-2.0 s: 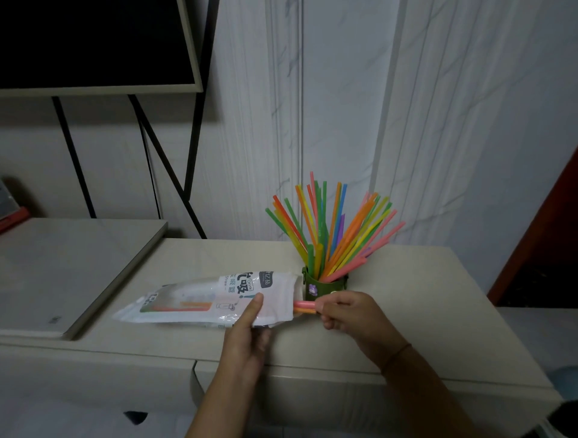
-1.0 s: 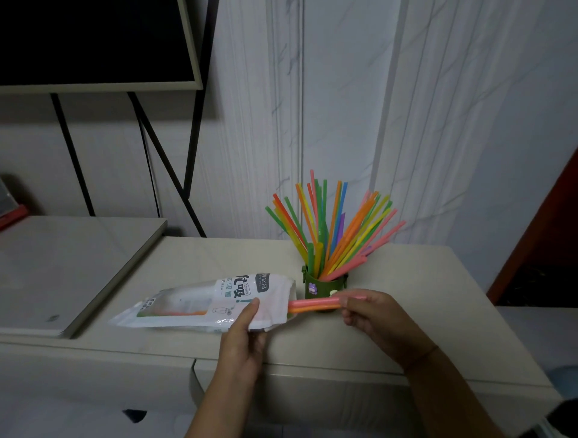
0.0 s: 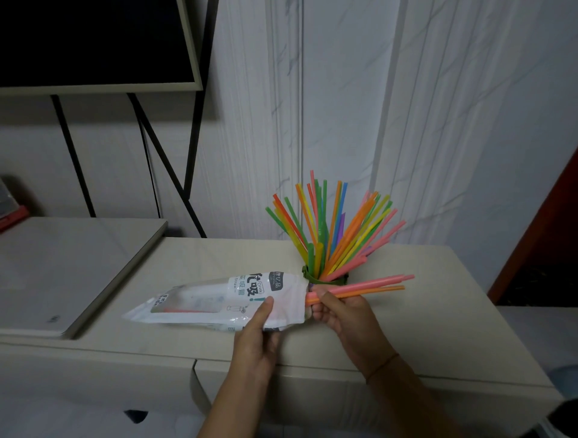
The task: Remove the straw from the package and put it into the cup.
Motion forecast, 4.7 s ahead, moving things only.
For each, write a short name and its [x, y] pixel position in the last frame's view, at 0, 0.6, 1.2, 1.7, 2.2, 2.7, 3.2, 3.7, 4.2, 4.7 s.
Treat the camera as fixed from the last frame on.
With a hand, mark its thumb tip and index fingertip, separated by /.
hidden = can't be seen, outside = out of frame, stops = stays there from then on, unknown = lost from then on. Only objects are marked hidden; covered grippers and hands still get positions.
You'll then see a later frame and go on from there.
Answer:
white plastic straw package: [224, 303] [211, 306] [215, 306] [215, 306] [219, 302] [217, 288] [227, 278] [234, 272] [229, 272] [214, 280]
bunch of pink and orange straws: [322, 295] [386, 249] [373, 248] [359, 253] stops
bunch of red, pink and green straws: hidden hidden hidden hidden hidden [195, 287] [212, 278] [225, 276] [224, 281] [214, 294]
left hand: [274, 299]/[265, 293] [261, 299]/[251, 294] [265, 300]/[255, 294] [264, 299]/[254, 294] [268, 298]/[258, 291] [284, 306]/[267, 293] [291, 316]/[274, 298] [297, 319]/[280, 296] [273, 297]/[278, 291] [280, 319]/[271, 294]
right hand: [319, 289]/[311, 288] [368, 243]/[365, 244] [352, 253]/[350, 260] [345, 253]/[346, 253] [344, 259]/[350, 265] [315, 302]/[298, 299] [312, 301]/[294, 301] [307, 306]/[290, 306] [302, 310]/[295, 307] [298, 316]/[291, 300]

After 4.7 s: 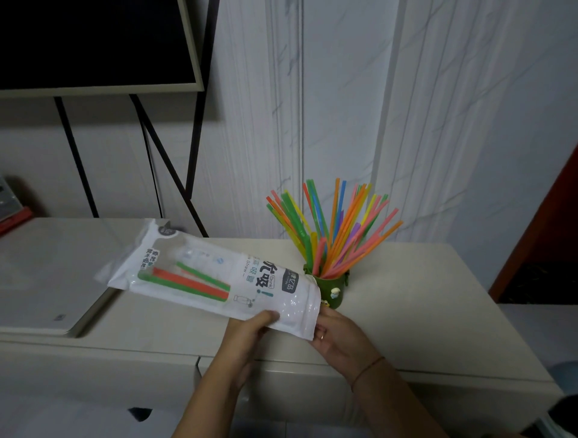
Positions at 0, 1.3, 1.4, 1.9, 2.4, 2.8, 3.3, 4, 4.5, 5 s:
white plastic straw package: [217, 278] [203, 304] [205, 307] [201, 312] [225, 307] [224, 306] [210, 311] [222, 304] [222, 302] [210, 294]
bunch of red, pink and green straws: [217, 292] [262, 310] [267, 311] [285, 309] [323, 301] [344, 290] [393, 252] [364, 240] [356, 248] [354, 248]
left hand: [282, 316]/[273, 292] [253, 307]/[246, 296] [251, 309]/[244, 298] [248, 305]/[241, 296] [272, 308]/[265, 297] [273, 308]/[262, 298] [252, 304]/[245, 294] [262, 302]/[257, 287] [265, 300]/[258, 288] [270, 307]/[257, 296]
right hand: [300, 313]/[293, 297] [318, 309]/[315, 307] [324, 303]/[322, 301] [325, 295]/[321, 293] [311, 295]/[306, 297] [323, 288]/[318, 289] [362, 250]/[359, 254] [336, 263]/[338, 264] [349, 251]/[346, 256] [323, 309]/[317, 311]

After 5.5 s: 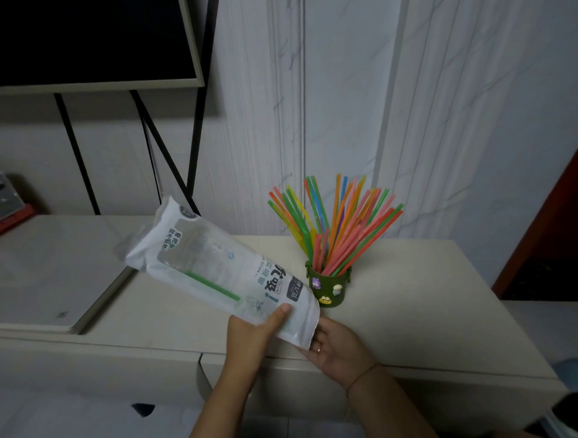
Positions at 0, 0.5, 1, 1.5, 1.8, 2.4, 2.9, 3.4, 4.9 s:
white plastic straw package: [226, 274] [199, 300] [203, 300] [216, 297] [217, 298] [224, 293] [241, 264] [222, 273] [211, 301]
green straw: [230, 295] [295, 312] [345, 291] [394, 262] [393, 249] [362, 252] [364, 244] stops
green straw: hidden hidden hidden hidden hidden hidden [225, 269] [215, 294] [374, 271]
left hand: [289, 307]/[277, 289] [245, 300]/[239, 288] [241, 293]/[240, 286] [242, 295]/[252, 291] [243, 295]/[254, 292] [250, 291]/[259, 286] [286, 300]/[281, 291] [271, 293]/[268, 286] [246, 297]/[247, 292]
right hand: [300, 315]/[291, 314] [343, 299]/[341, 293] [353, 280]/[346, 279] [399, 250]/[394, 249] [387, 240]/[382, 241] [340, 262]/[352, 272] [305, 306]/[290, 307] [309, 296]/[293, 298] [370, 262]/[367, 260]

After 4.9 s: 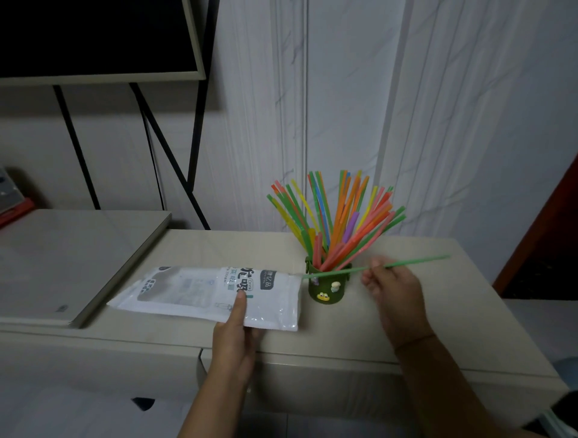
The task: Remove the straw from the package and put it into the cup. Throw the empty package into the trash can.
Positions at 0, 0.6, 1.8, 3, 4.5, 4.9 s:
white plastic straw package: [211, 296] [247, 298] [289, 354] [347, 321] outside outside
green straw: [376, 267] [371, 245] [373, 242] [373, 242] hidden hidden
left hand: [247, 293]/[248, 288] [270, 304]/[275, 295] [267, 343]/[273, 341] [322, 311]/[322, 302] outside outside
right hand: [372, 259]/[369, 257] [355, 248]/[353, 249] [306, 324]/[301, 320] [377, 309]/[367, 302] outside outside

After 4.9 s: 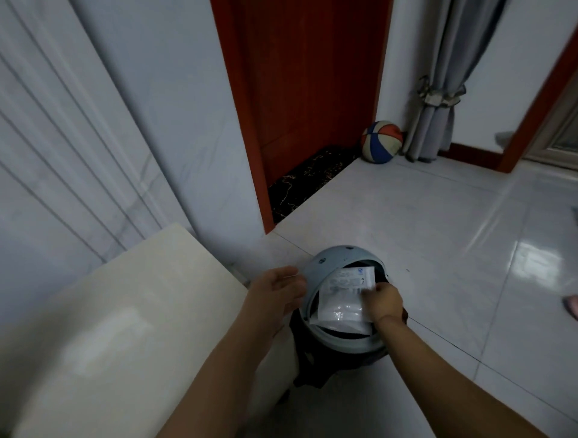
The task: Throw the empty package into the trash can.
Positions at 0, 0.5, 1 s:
right hand: [365, 290]/[367, 298] [364, 292]/[366, 294] [360, 285]/[376, 275]

